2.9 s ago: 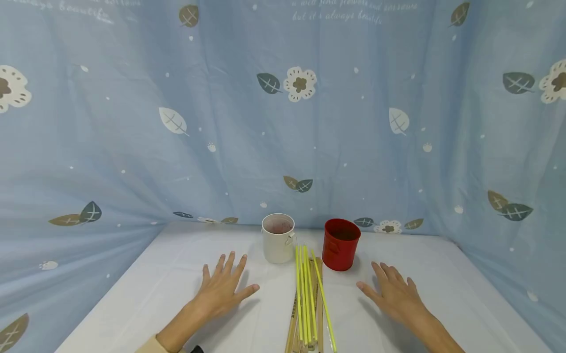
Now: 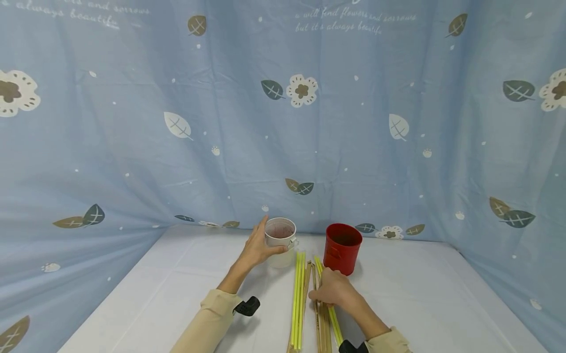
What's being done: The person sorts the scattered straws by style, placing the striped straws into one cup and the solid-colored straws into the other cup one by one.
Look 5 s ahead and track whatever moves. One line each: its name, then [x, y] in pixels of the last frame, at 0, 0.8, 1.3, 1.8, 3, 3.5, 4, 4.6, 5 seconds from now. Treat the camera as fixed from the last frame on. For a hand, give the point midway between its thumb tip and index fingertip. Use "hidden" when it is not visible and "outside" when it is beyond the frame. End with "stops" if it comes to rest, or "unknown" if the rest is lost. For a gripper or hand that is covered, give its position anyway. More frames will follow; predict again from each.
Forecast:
brown paper-wrapped straw: [319, 307] [319, 296] [318, 288] [317, 275] [301, 200] [294, 192] [290, 201] [287, 208] [285, 210]
right hand: [314, 301] [318, 291] [315, 281] [315, 267] [298, 201] [291, 195] [286, 206] [284, 215] [283, 218]

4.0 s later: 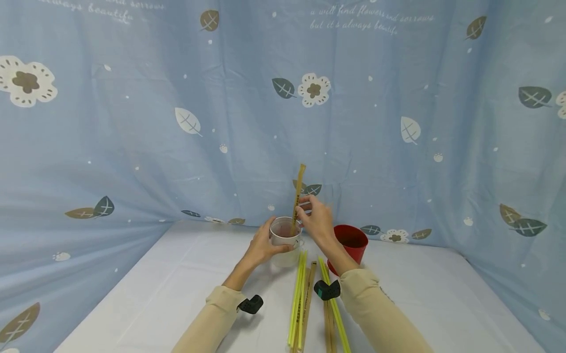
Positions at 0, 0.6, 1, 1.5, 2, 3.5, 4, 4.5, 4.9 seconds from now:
brown paper-wrapped straw: [297, 200] [294, 207] [292, 209] stops
right hand: [294, 205] [291, 214] [290, 217] [291, 219] [297, 222] [309, 283] [307, 296] stops

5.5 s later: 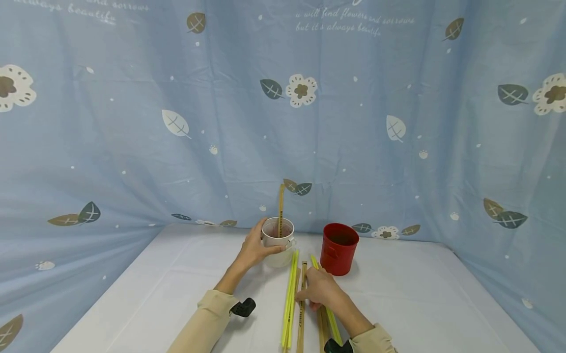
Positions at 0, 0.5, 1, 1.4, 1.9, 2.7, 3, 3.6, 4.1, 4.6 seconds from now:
brown paper-wrapped straw: [302, 307] [305, 307] [306, 307] [307, 306] [308, 306] [308, 304] [308, 301] [307, 292] [306, 275] [306, 253]
right hand: [299, 299] [299, 298] [299, 296] [299, 294] [301, 293] [301, 290] [302, 285] [303, 273] [303, 259] [303, 245]

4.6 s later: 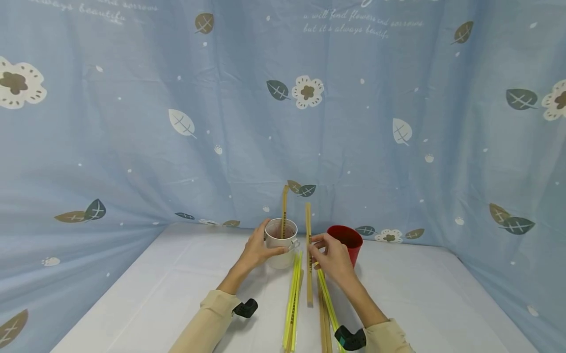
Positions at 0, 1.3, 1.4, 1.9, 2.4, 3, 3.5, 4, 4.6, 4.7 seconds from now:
brown paper-wrapped straw: [310, 255] [305, 196] [305, 194] [301, 197] [297, 205] [295, 211] stops
right hand: [307, 246] [303, 193] [302, 193] [298, 199] [294, 212] [292, 221] [291, 221] [292, 221] [295, 232] [294, 239]

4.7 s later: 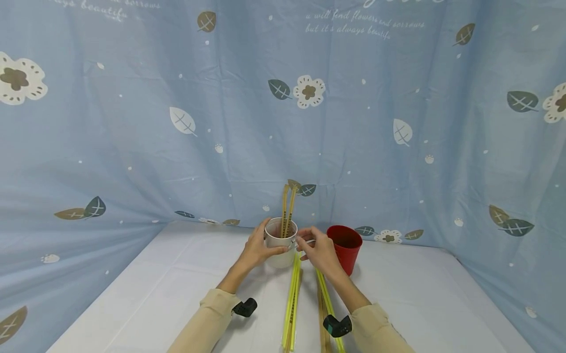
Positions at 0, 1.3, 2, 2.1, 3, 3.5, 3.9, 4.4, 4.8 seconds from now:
yellow straw: [294, 304] [304, 309] [311, 312] stops
right hand: [294, 238] [293, 279] [297, 293] [297, 294] [293, 299] stops

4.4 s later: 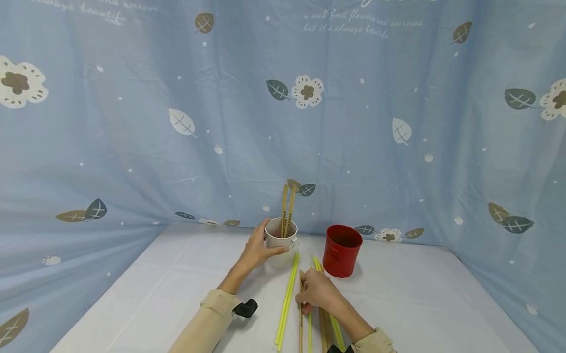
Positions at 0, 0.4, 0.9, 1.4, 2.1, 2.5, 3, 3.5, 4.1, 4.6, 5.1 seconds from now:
brown paper-wrapped straw: [301, 315] [301, 314] [301, 312] [304, 305] [309, 284] [310, 254] [308, 227] [305, 202] [299, 200] [294, 206] [289, 209]
right hand: [296, 301] [296, 301] [295, 294] [298, 282] [307, 256] [311, 230] [311, 207] [309, 187] [301, 191] [294, 202] [287, 209]

